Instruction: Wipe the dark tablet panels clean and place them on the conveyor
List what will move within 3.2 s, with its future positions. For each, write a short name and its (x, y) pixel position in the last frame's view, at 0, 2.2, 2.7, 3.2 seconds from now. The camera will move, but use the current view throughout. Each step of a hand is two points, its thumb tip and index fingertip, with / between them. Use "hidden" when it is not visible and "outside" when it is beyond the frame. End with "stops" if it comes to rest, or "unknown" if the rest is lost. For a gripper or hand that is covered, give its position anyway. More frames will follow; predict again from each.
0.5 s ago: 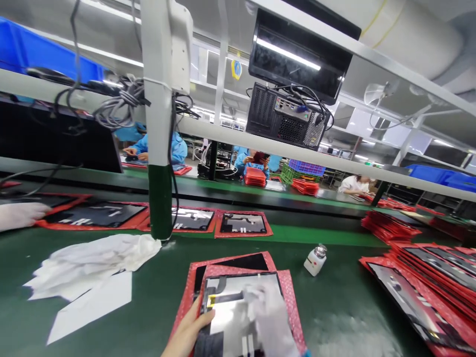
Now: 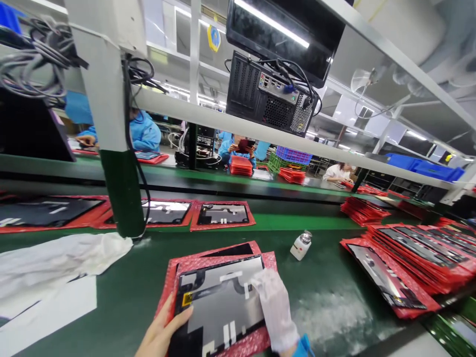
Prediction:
dark tablet panel on red bubble sleeve: (219, 302) (262, 212) stops
dark tablet panel on red bubble sleeve: (227, 252) (219, 281) stops
white wiping cloth: (257, 282) (191, 273) (180, 316) (195, 295)
left hand: (192, 300)/(189, 285) (184, 276)/(164, 278) (178, 275)/(170, 291) (190, 270)/(181, 265)
right hand: (254, 289)/(252, 282) (192, 270)/(193, 273) (198, 291)/(197, 297) (196, 284)/(199, 289)

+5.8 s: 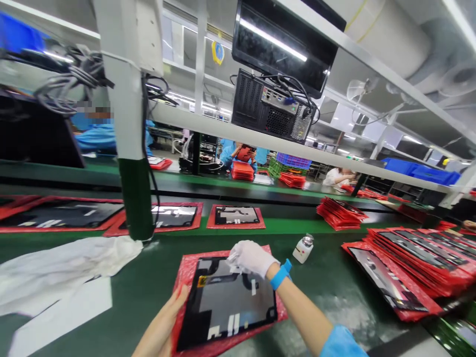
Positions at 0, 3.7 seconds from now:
dark tablet panel on red bubble sleeve: (228, 299) (261, 216)
left hand: (194, 290)/(196, 278) (194, 291)/(178, 289)

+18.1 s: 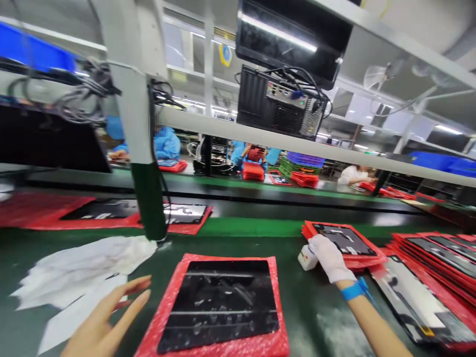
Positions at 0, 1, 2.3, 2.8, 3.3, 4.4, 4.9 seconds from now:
dark tablet panel on red bubble sleeve: (223, 301) (217, 303) (225, 300) (225, 304) (235, 298) hidden hidden
white wiping cloth: (313, 245) (227, 284) (226, 261) (224, 265) (238, 257) (209, 272) (255, 309)
right hand: (311, 243)/(307, 245) (227, 288)/(226, 280) (225, 265)/(231, 262) (226, 271)/(231, 268) (238, 261)/(244, 259) (210, 268)/(205, 266) (257, 302)/(251, 297)

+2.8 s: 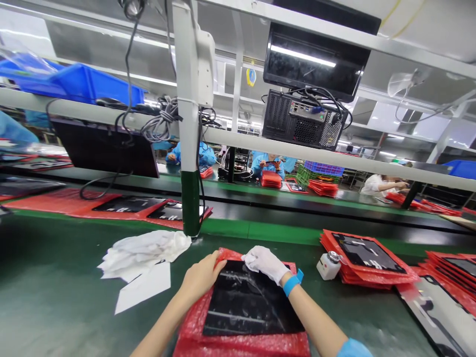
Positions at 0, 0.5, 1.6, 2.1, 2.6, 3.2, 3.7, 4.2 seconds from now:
dark tablet panel on red bubble sleeve: (251, 298) (261, 293) hidden hidden (249, 293) (247, 221) (239, 221) (239, 221)
white wiping cloth: (251, 262) (264, 255) (239, 266) (279, 308) (283, 303) (306, 298) (233, 272) (247, 311)
left hand: (223, 258)/(219, 263) (231, 249)/(229, 257) unknown
right hand: (253, 268)/(258, 265) (264, 259)/(270, 257) (240, 263)/(235, 261) (281, 301)/(274, 296) (292, 297)/(283, 307) (306, 288)/(303, 306) (242, 272)/(239, 272) (244, 317)/(237, 322)

